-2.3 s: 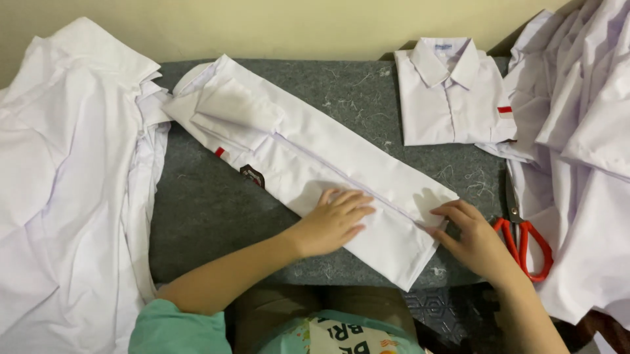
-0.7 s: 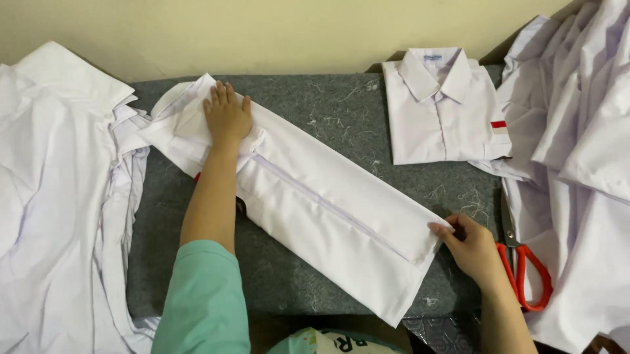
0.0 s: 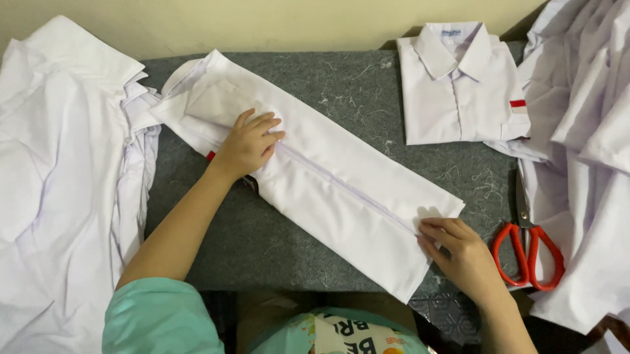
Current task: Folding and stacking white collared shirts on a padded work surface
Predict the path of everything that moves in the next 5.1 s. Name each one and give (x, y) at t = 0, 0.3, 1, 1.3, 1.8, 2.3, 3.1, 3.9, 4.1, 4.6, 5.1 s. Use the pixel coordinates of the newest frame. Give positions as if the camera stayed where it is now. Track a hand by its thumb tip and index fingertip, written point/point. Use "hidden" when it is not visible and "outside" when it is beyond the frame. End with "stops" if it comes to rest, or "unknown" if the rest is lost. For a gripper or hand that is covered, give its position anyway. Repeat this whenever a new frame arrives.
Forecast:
white collared shirt with red patch and dark badge: (310, 169) (306, 173) (306, 170) (306, 171) (304, 171) (309, 209) (292, 224) (273, 181) stops
left hand: (272, 142)/(283, 136) (265, 143)/(271, 137) (292, 106)/(269, 88) (295, 109)/(280, 90) (405, 290)/(423, 261) (359, 350)/(391, 329) outside (255, 256)/(264, 250) (278, 280)/(280, 269) (275, 276)/(256, 249) (291, 229)/(287, 220)
right hand: (420, 240)/(418, 225) (422, 245)/(423, 245) (444, 205)/(447, 198) (448, 214)/(456, 202) (430, 217)/(450, 200) (434, 285)/(424, 258) (413, 293)/(372, 289) (357, 221)/(355, 214) (362, 219)/(359, 216) (355, 225)/(366, 193) (315, 256)/(314, 246)

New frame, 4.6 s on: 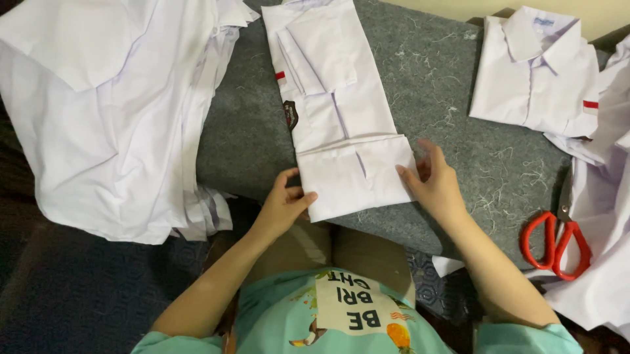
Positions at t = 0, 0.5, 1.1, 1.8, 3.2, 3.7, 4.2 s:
left hand: (314, 196)/(299, 172) (339, 160)/(337, 151) (344, 167)/(345, 153) (351, 160)/(353, 149) (370, 149)/(353, 148) (367, 192)/(368, 167) (360, 203)/(357, 169)
right hand: (403, 170)/(422, 144) (361, 185)/(361, 176) (358, 186)/(364, 182) (368, 187)/(370, 179) (394, 138)/(394, 135) (406, 185)/(400, 170) (367, 201)/(369, 170)

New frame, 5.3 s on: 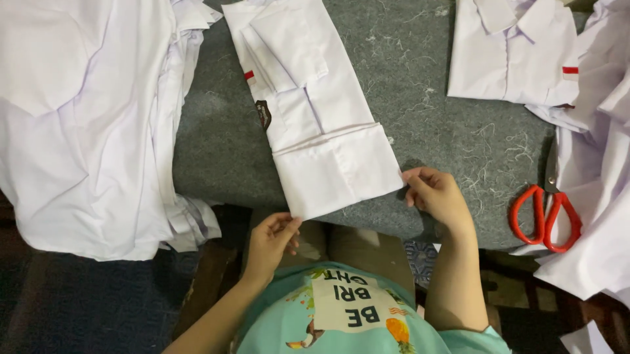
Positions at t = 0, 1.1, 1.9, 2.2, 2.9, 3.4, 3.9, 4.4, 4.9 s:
white collared shirt with red patch and dark badge: (312, 106) (311, 109) (310, 109) (310, 111) (301, 122) (299, 134) (300, 154) (312, 116) (309, 92)
left hand: (300, 221)/(297, 219) (301, 221)/(302, 221) (301, 218)/(297, 213) (309, 235)/(290, 214) (294, 235)/(310, 218) (267, 208)/(284, 195) (261, 238)/(282, 221) (239, 116)/(240, 120) (257, 66)/(244, 55)
right hand: (407, 177)/(402, 180) (402, 182)/(400, 186) (321, 212)/(325, 170) (319, 225)/(324, 170) (361, 227)/(326, 197) (360, 226)/(350, 185) (385, 243)/(351, 217) (382, 100)/(379, 126) (344, 44)/(351, 52)

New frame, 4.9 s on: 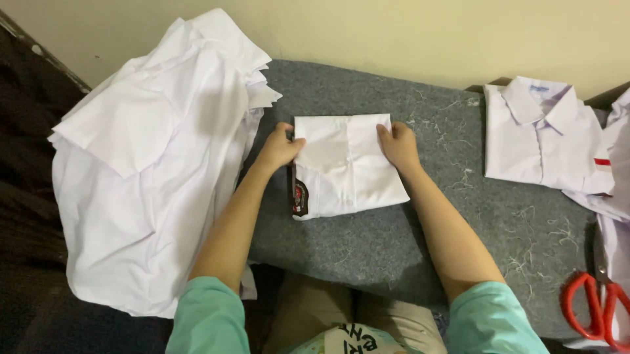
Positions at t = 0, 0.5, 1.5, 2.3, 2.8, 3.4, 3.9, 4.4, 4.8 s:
left hand: (304, 141)/(292, 130) (341, 123)/(339, 121) (346, 119)/(339, 120) (358, 118)/(344, 110) (354, 106)/(350, 110) (293, 208)/(285, 193) (296, 216)/(283, 193) (294, 156)/(290, 154) (291, 157)/(287, 151)
right hand: (381, 127)/(386, 133) (380, 127)/(382, 131) (394, 131)/(407, 125) (388, 206)/(390, 189) (392, 208)/(400, 202) (330, 193)/(334, 165) (315, 188)/(322, 159) (383, 159)/(387, 157) (382, 162)/(387, 162)

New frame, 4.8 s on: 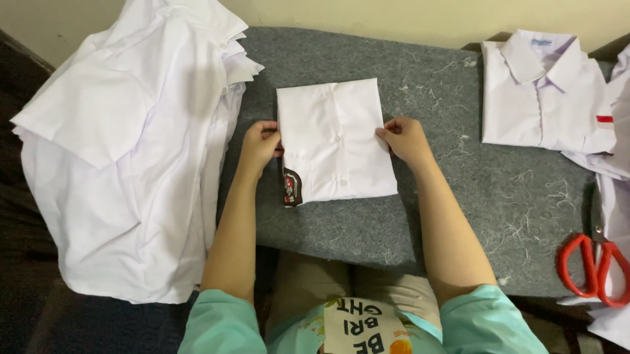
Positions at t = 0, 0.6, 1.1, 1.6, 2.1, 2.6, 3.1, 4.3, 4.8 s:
white collared shirt with red patch and dark badge: (335, 141) (336, 139) (335, 141) (336, 140) (336, 140) (336, 140) (336, 143) (334, 171) (338, 173)
left hand: (282, 132)/(277, 126) (284, 127)/(278, 126) (287, 150)/(274, 136) (283, 143)/(266, 131) (288, 137)/(280, 130) (285, 127)/(283, 127) (285, 133)/(279, 131) (394, 148)/(380, 147) (291, 194)/(275, 188)
right hand: (379, 131)/(384, 131) (382, 127)/(388, 126) (368, 134)/(379, 120) (380, 129)/(387, 124) (383, 123)/(388, 123) (384, 119)/(386, 120) (381, 121)/(385, 124) (405, 163)/(372, 166) (381, 220)/(387, 214)

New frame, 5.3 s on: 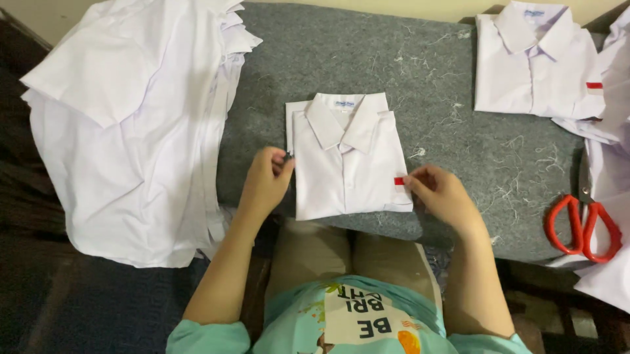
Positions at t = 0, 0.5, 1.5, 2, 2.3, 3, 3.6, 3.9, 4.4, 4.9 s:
left hand: (292, 164)/(282, 156) (293, 145)/(289, 140) (298, 159)/(298, 168) (305, 207)/(298, 215) (297, 201)/(300, 206) (297, 152)/(293, 152) (292, 119)/(285, 113) (302, 119)/(297, 120) (298, 114)/(298, 111) (291, 118)/(285, 113)
right hand: (408, 183)/(410, 181) (398, 140)/(397, 138) (405, 137)/(403, 148) (414, 179)/(414, 179) (404, 184)/(406, 182) (394, 139)/(395, 141) (386, 115)/(384, 111) (382, 112)/(381, 112) (381, 113)/(380, 111) (391, 106)/(395, 106)

